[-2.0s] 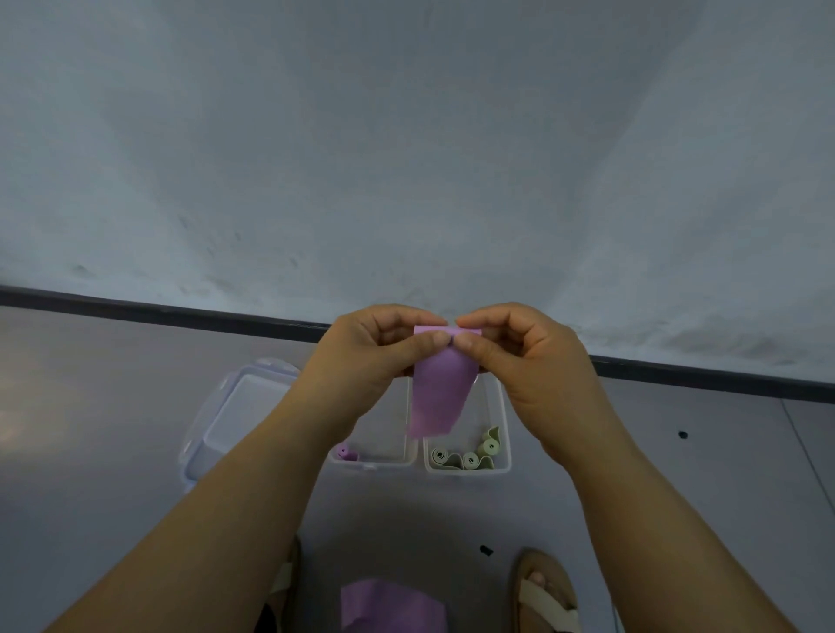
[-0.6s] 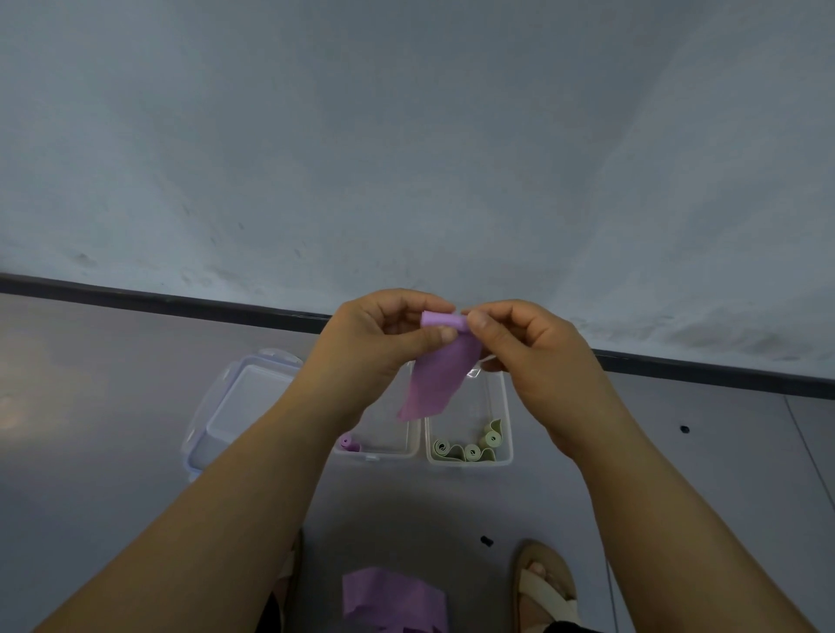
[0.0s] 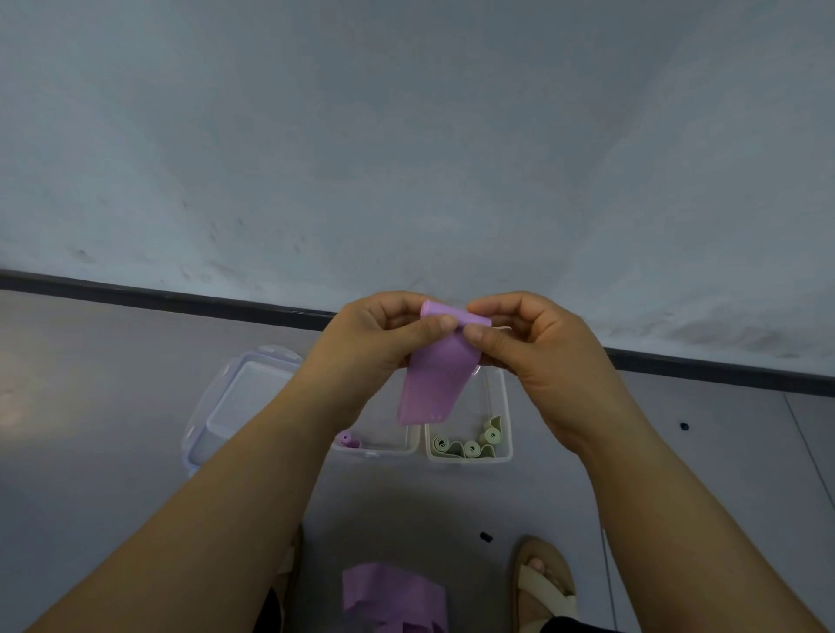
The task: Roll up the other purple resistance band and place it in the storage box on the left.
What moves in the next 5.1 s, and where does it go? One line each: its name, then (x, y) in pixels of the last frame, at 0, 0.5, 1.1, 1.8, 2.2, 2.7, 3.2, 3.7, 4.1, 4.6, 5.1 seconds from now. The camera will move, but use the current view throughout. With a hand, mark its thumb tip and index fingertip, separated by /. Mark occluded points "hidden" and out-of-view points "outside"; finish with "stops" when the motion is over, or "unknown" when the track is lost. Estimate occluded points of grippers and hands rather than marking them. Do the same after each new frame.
purple resistance band: (442, 356) (415, 407) (424, 417) (428, 419) (431, 410) (444, 339) (453, 347) (447, 352) (456, 353) (451, 347) (458, 344)
left hand: (450, 322)/(459, 312) (450, 382)/(457, 388) (456, 381)/(462, 399) (452, 383)/(456, 400) (459, 387)/(458, 399) (437, 317)/(449, 310) (445, 324)/(454, 301) (446, 321)/(449, 303) (446, 330)/(450, 302) (448, 320)/(453, 306) (450, 332)/(450, 290)
right hand: (465, 323)/(469, 306) (436, 439)/(411, 337) (453, 453)/(419, 361) (452, 455)/(415, 355) (447, 447)/(419, 359) (501, 291)/(453, 318) (473, 304)/(468, 310) (470, 304)/(467, 296) (473, 303)/(463, 317) (463, 318)/(464, 303) (467, 311)/(462, 308)

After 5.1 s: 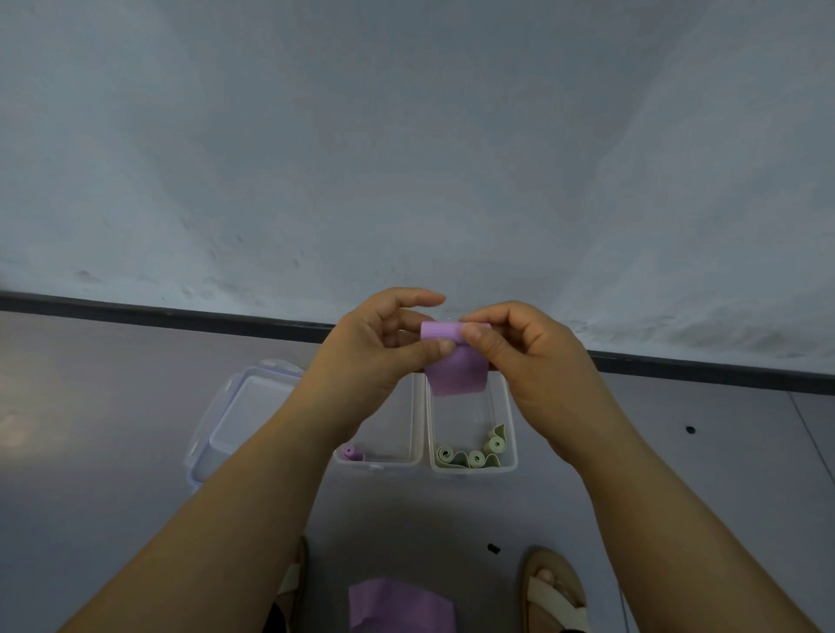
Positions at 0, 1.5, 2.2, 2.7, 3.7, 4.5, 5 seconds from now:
purple resistance band: (457, 356) (432, 371) (424, 443) (447, 425) (420, 427) (422, 428) (421, 405)
left hand: (448, 344)/(447, 302) (432, 344)/(440, 333) (440, 421)/(458, 409) (446, 395)/(472, 396) (441, 403)/(448, 412) (447, 394)/(447, 415) (446, 371)/(446, 384)
right hand: (464, 323)/(459, 321) (444, 355)/(453, 329) (429, 486)/(396, 385) (444, 462)/(407, 375) (437, 474)/(420, 369) (438, 465)/(428, 381) (438, 432)/(425, 340)

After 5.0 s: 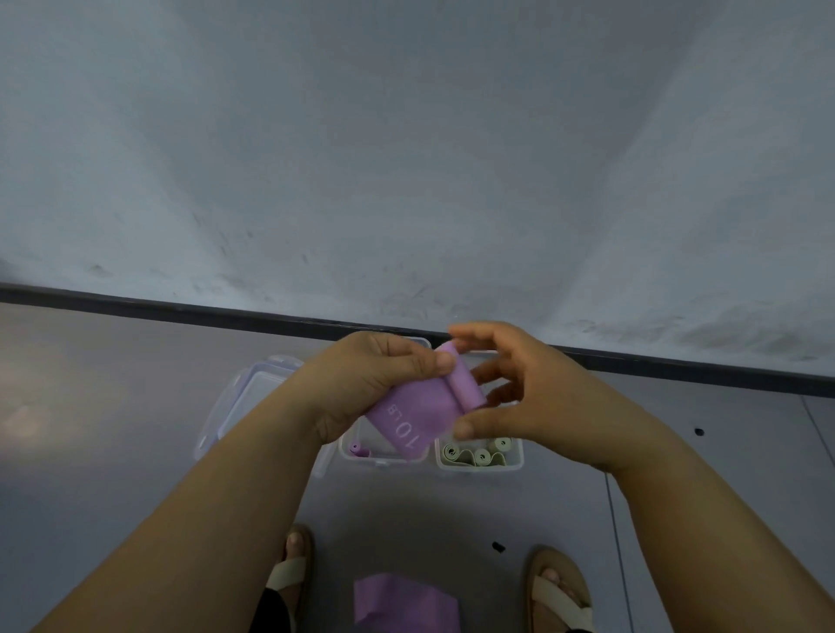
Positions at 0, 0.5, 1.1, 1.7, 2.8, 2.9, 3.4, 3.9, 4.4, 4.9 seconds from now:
purple resistance band: (431, 399) (452, 364) (460, 361) (462, 351) (460, 343) (459, 341) (464, 346) (455, 365) (445, 362) (414, 434)
left hand: (455, 366)/(455, 380) (446, 336)/(459, 329) (448, 344)/(452, 318) (451, 329)/(460, 322) (453, 342)/(457, 336) (453, 343)/(457, 334) (459, 351)/(462, 333) (458, 368)/(465, 351) (455, 365)/(462, 357) (376, 428)/(376, 416)
right hand: (448, 426)/(435, 336) (466, 323)/(473, 321) (478, 316)/(464, 328) (471, 333)/(470, 318) (463, 342)/(468, 323) (465, 335)/(468, 320) (468, 337)/(465, 329) (450, 373)/(455, 338) (458, 352)/(455, 338) (419, 428)/(422, 418)

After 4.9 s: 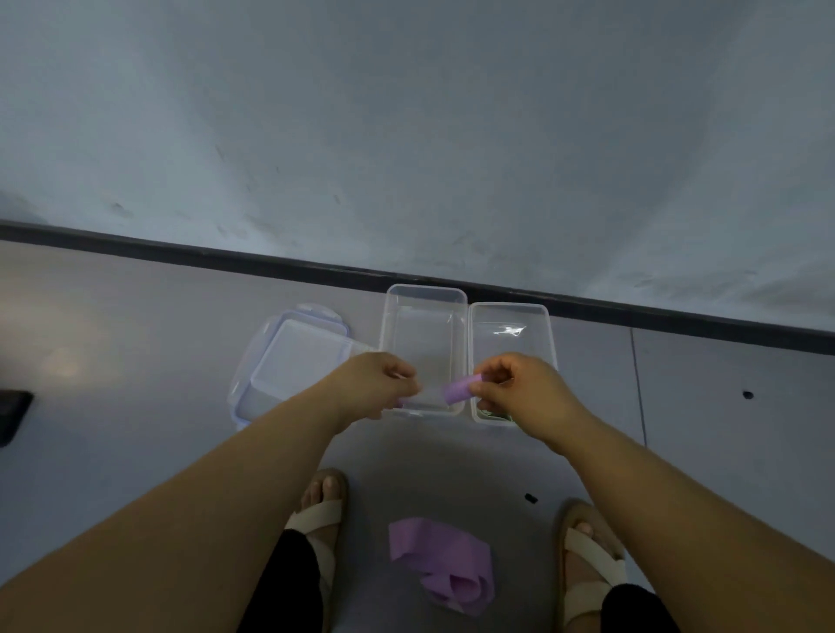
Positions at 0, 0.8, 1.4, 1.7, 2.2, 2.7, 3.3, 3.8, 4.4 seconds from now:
purple resistance band: (463, 389) (416, 398) stops
purple resistance band: (445, 561) (445, 561) (445, 561) (445, 561) (445, 561) (445, 561) (441, 561) (435, 513) (467, 457)
left hand: (422, 382)/(420, 369) (376, 388)/(374, 387) (376, 386)/(374, 387) (376, 387)/(374, 387) (370, 383)/(372, 392) (384, 461)/(379, 467) (397, 519)/(396, 518) (416, 503)/(415, 496) (388, 370)/(390, 380)
right hand: (468, 382)/(469, 373) (419, 397)/(418, 391) (416, 397)/(408, 392) (411, 397)/(414, 390) (412, 394)/(414, 390) (432, 455)/(431, 459) (465, 540)/(463, 543) (426, 482)/(430, 485) (531, 476)/(553, 468)

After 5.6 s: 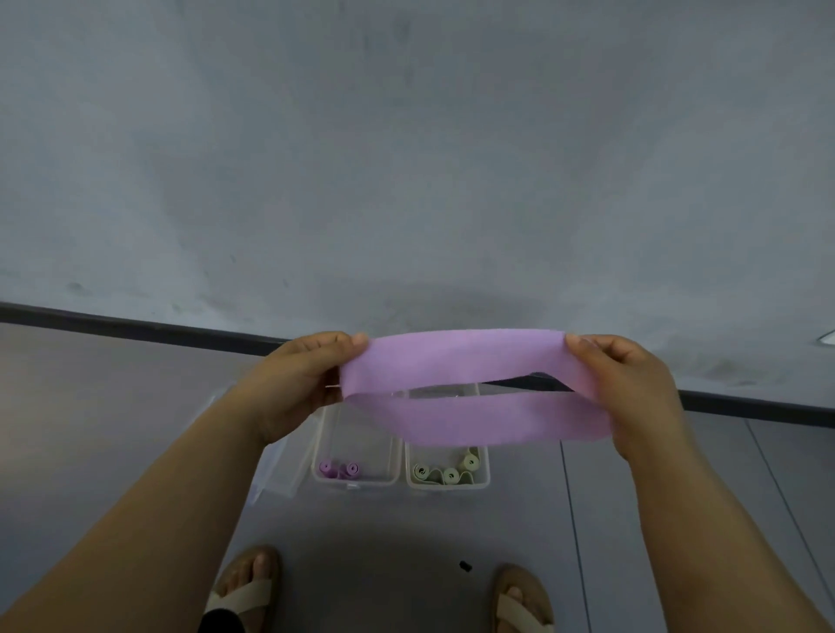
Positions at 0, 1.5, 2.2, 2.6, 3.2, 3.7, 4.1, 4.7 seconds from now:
purple resistance band: (476, 381) (425, 405) (432, 421) (440, 374) (409, 380) (381, 345) (379, 377) (380, 353)
left hand: (365, 338)/(371, 363) (423, 378)/(401, 341) (441, 371)/(435, 375) (438, 354)/(436, 322) (417, 319)/(409, 334) (368, 300)/(367, 317) (314, 296)/(323, 302) (289, 325)/(302, 325)
right hand: (573, 334)/(569, 342) (432, 367)/(427, 361) (446, 354)/(443, 356) (454, 333)/(449, 327) (404, 360)/(412, 350) (409, 360)/(418, 348) (402, 412)/(418, 428) (482, 363)/(483, 370)

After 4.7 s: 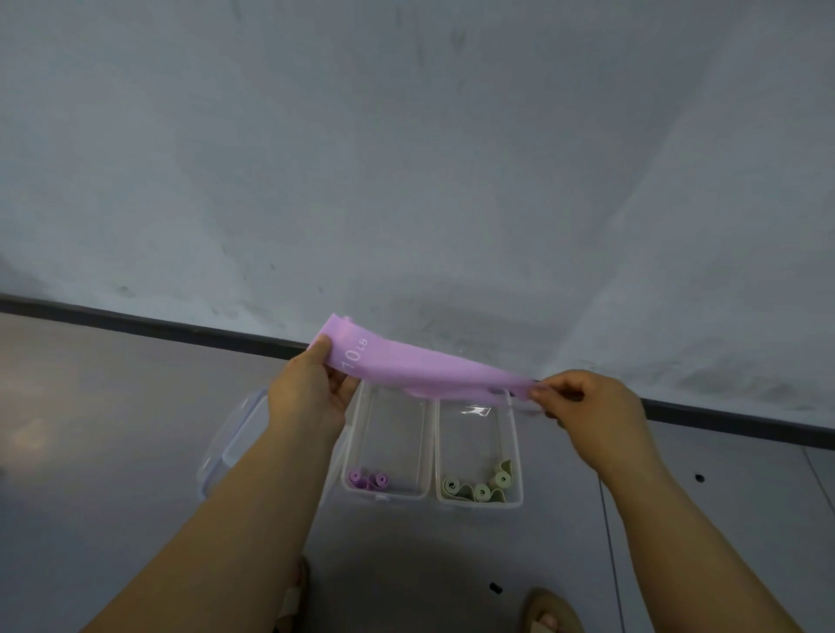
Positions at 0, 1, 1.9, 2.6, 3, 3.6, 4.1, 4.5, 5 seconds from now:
purple resistance band: (424, 369) (434, 364) (477, 388) (482, 424) (480, 406) (465, 408) (471, 415) (464, 406) (479, 417)
left hand: (331, 336)/(344, 337) (433, 335)/(427, 350) (468, 349)/(478, 345) (472, 357)/(479, 356) (477, 368)/(486, 364) (470, 366)/(474, 353) (467, 370)/(478, 357) (471, 370)/(475, 358) (478, 372)/(482, 359)
right hand: (529, 383)/(531, 391) (497, 361)/(495, 337) (494, 349)/(494, 333) (508, 356)/(494, 347) (507, 365)/(492, 364) (484, 360)/(478, 350) (485, 366)/(484, 353) (486, 364)/(484, 339) (489, 365)/(482, 355)

